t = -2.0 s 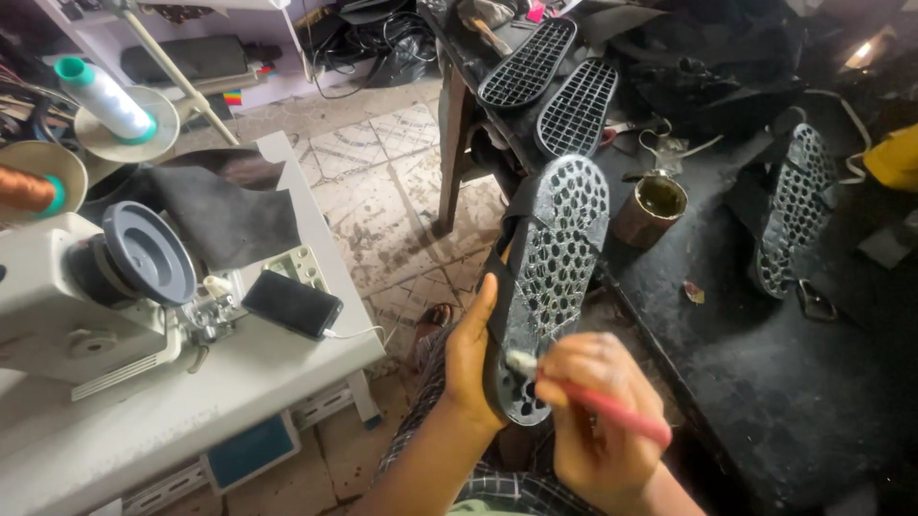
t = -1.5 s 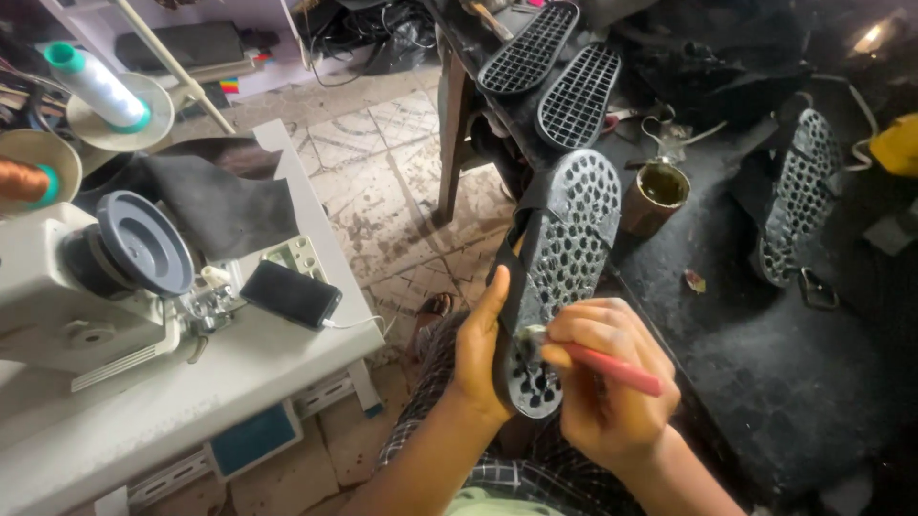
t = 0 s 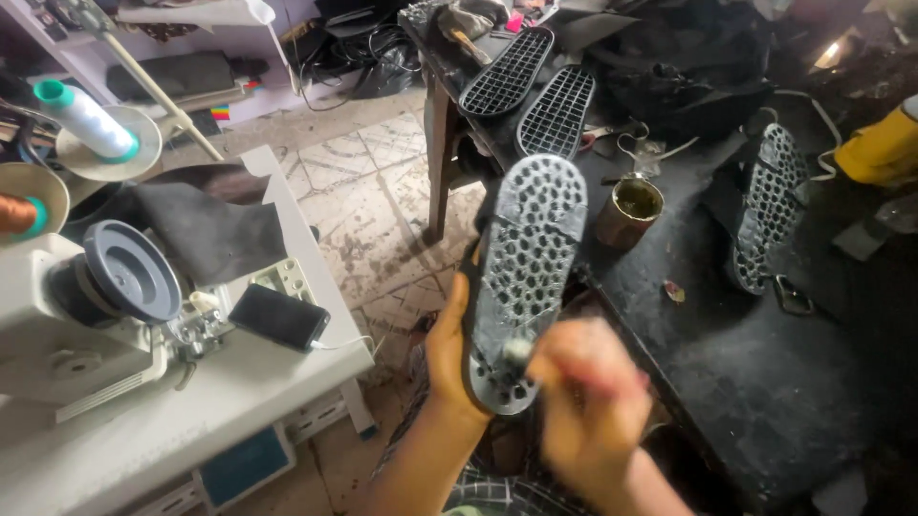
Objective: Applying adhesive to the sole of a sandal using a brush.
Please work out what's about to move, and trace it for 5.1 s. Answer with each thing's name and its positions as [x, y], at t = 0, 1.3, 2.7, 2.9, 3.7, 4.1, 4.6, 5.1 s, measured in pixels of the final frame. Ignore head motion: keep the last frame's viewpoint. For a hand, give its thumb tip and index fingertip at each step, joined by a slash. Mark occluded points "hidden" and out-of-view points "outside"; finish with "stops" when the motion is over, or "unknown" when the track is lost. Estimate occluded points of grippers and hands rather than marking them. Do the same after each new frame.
black sandal with honeycomb sole: [522, 284] [511, 301] [506, 309] [510, 307] [526, 288] [522, 276] [522, 278] [514, 284]
red-handled brush: [577, 370] [660, 185] [715, 176] [722, 174] [667, 245] [620, 306] [613, 324] [584, 366]
left hand: [459, 281]/[502, 247] [447, 299]/[499, 279] [447, 309]/[493, 296] [453, 305]/[497, 294] [477, 286]/[521, 272] [464, 281]/[510, 269] [464, 287]/[509, 273] [456, 294]/[504, 284]
right hand: [537, 361]/[552, 357] [651, 188]/[666, 184] [731, 158]/[731, 161] [742, 161]/[737, 170] outside [608, 298]/[613, 295] [572, 322]/[581, 317] [545, 356]/[560, 353]

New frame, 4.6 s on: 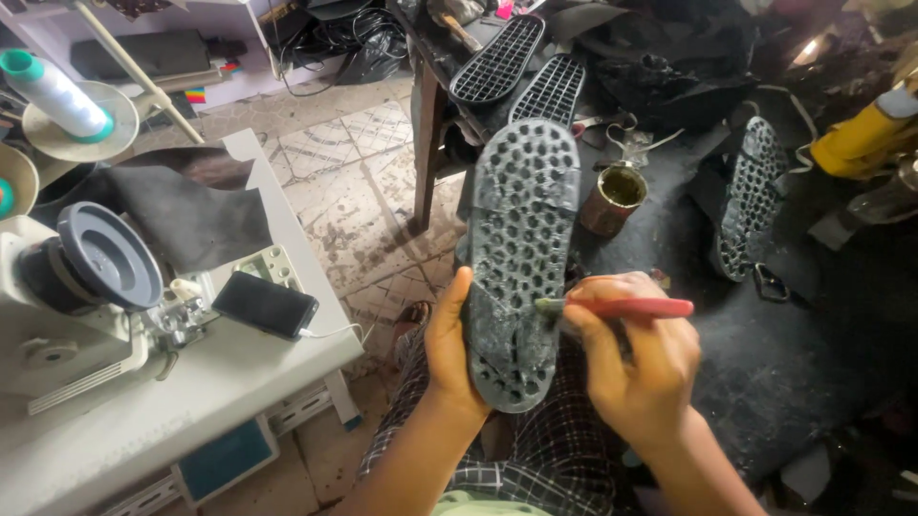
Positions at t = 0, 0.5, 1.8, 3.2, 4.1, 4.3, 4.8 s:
black sandal with honeycomb sole: [519, 264] [510, 270] [507, 265] [500, 262] [492, 268] [497, 267] [490, 261]
red-handled brush: [612, 307] [585, 348] [629, 302] [639, 299] [618, 322] [639, 268] [695, 298]
left hand: [461, 272]/[506, 259] [453, 280]/[500, 270] [462, 293]/[504, 276] [453, 297]/[499, 277] [439, 294]/[492, 273] [445, 292]/[493, 274] [437, 286]/[491, 264]
right hand: [571, 305]/[581, 300] [545, 339]/[561, 335] [580, 287]/[599, 291] [587, 283]/[602, 282] [568, 309]/[574, 309] [591, 255]/[597, 260] [632, 272]/[644, 267]

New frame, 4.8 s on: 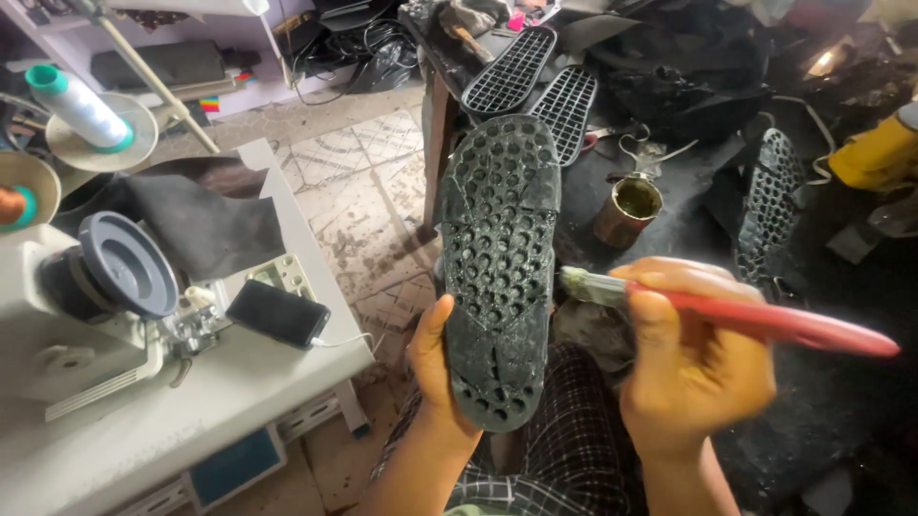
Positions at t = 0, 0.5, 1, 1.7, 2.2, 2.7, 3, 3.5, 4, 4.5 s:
black sandal with honeycomb sole: [499, 271] [486, 264] [484, 261] [489, 261] [495, 273] [483, 271] [476, 266] [479, 288] [489, 295] [492, 298]
red-handled brush: [710, 311] [614, 388] [580, 370] [600, 342] [560, 373] [543, 386] [755, 257] [704, 165] [662, 176] [653, 177]
left hand: [447, 296]/[500, 273] [433, 288]/[484, 267] [431, 287]/[479, 263] [443, 284]/[475, 249] [455, 290]/[475, 254] [452, 284]/[467, 247] [437, 278]/[472, 255] [406, 294]/[464, 273] [415, 297]/[476, 279] [418, 300]/[476, 286]
right hand: [645, 284]/[658, 279] [545, 385]/[569, 370] [526, 366]/[537, 360] [547, 338]/[559, 336] [520, 370]/[530, 373] [508, 392]/[519, 381] [783, 249]/[784, 246] [700, 153]/[709, 152] [642, 188]/[661, 183] [641, 199]/[642, 188]

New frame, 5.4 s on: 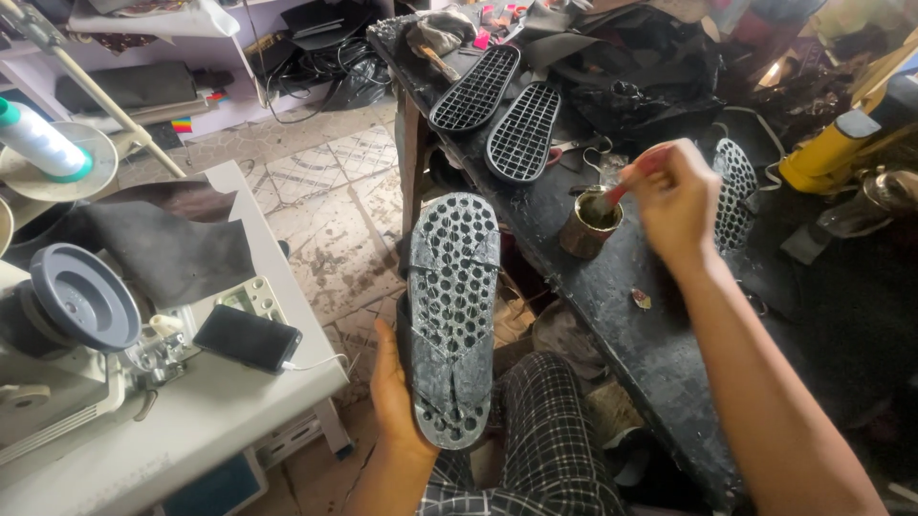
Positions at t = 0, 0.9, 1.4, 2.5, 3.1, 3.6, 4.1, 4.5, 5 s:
black sandal with honeycomb sole: [452, 318] [457, 320] [465, 280] [457, 294] [468, 292] [451, 295] [450, 291] stops
red-handled brush: [633, 178] [706, 130] [551, 348] [512, 381] [517, 355] [507, 418] [545, 382] [536, 389] [512, 383]
left hand: [380, 322]/[439, 301] [382, 320]/[438, 296] [396, 287]/[453, 266] [396, 297]/[455, 283] [406, 300]/[458, 285] [390, 298]/[457, 286] [384, 297]/[453, 282] [385, 299]/[448, 279] [382, 293]/[436, 275]
right hand: [621, 174]/[633, 171] [740, 119]/[728, 119] [532, 356]/[545, 335] [471, 387]/[482, 370] [474, 363]/[481, 356] [465, 418]/[472, 403] [500, 387]/[502, 374] [487, 407]/[489, 391] [474, 383]/[477, 373]

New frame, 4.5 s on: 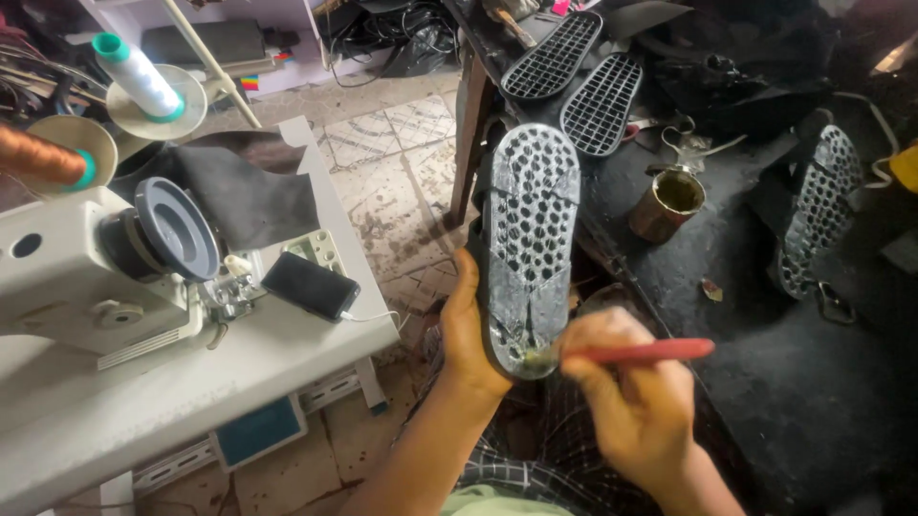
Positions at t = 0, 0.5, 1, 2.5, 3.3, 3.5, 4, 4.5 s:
red-handled brush: [620, 354] [595, 345] [597, 356] [687, 314] [649, 304] [611, 378] [676, 306] [635, 310]
left hand: [460, 252]/[525, 239] [456, 248]/[512, 234] [453, 252]/[507, 231] [450, 255]/[499, 240] [453, 262]/[503, 243] [455, 261]/[507, 246] [454, 256]/[503, 237] [442, 256]/[489, 229]
right hand: [564, 366]/[569, 350] [552, 341]/[559, 330] [554, 359]/[560, 345] [624, 313]/[642, 291] [595, 302]/[620, 286] [551, 378]/[589, 360] [615, 296]/[637, 277] [584, 303]/[599, 295]

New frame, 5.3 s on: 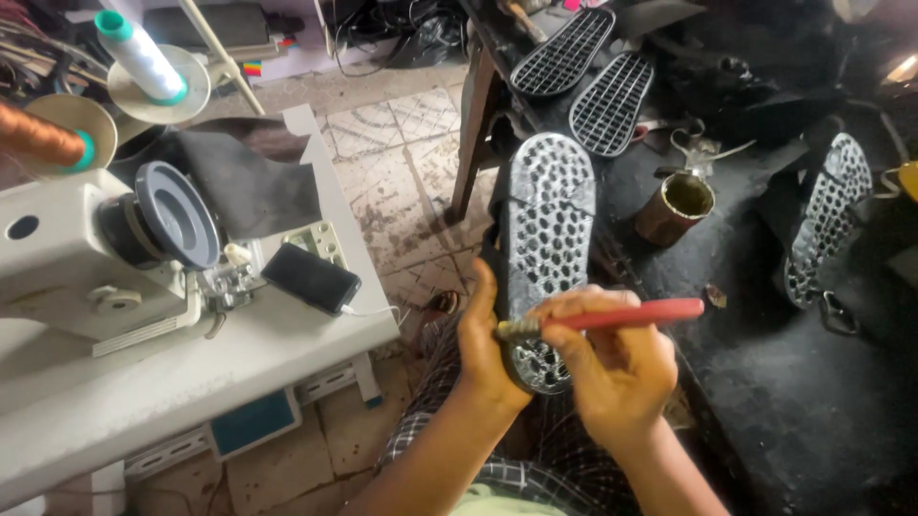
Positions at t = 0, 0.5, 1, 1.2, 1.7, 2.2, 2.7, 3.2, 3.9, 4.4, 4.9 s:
black sandal with honeycomb sole: [545, 261] [531, 258] [528, 261] [543, 258] [533, 253] [545, 258] [534, 267] [557, 275] [560, 279] [570, 284] [568, 298]
red-handled brush: [600, 318] [621, 382] [618, 412] [605, 390] [614, 404] [629, 354] [597, 428] [595, 387] [645, 308] [691, 263] [703, 294]
left hand: [476, 263]/[532, 260] [465, 262]/[526, 249] [460, 263]/[521, 244] [472, 265]/[532, 254] [467, 260]/[524, 242] [474, 261]/[539, 247] [464, 264]/[525, 242] [486, 270]/[540, 274] [484, 272]/[544, 246] [488, 279]/[547, 268] [486, 289]/[547, 281]
right hand: [552, 329]/[565, 311] [568, 369]/[586, 365] [562, 378]/[590, 386] [549, 354]/[579, 352] [556, 379]/[580, 377] [579, 356]/[591, 342] [555, 418]/[567, 417] [551, 380]/[562, 370] [605, 295]/[629, 291] [634, 263]/[649, 261] [638, 289]/[667, 282]

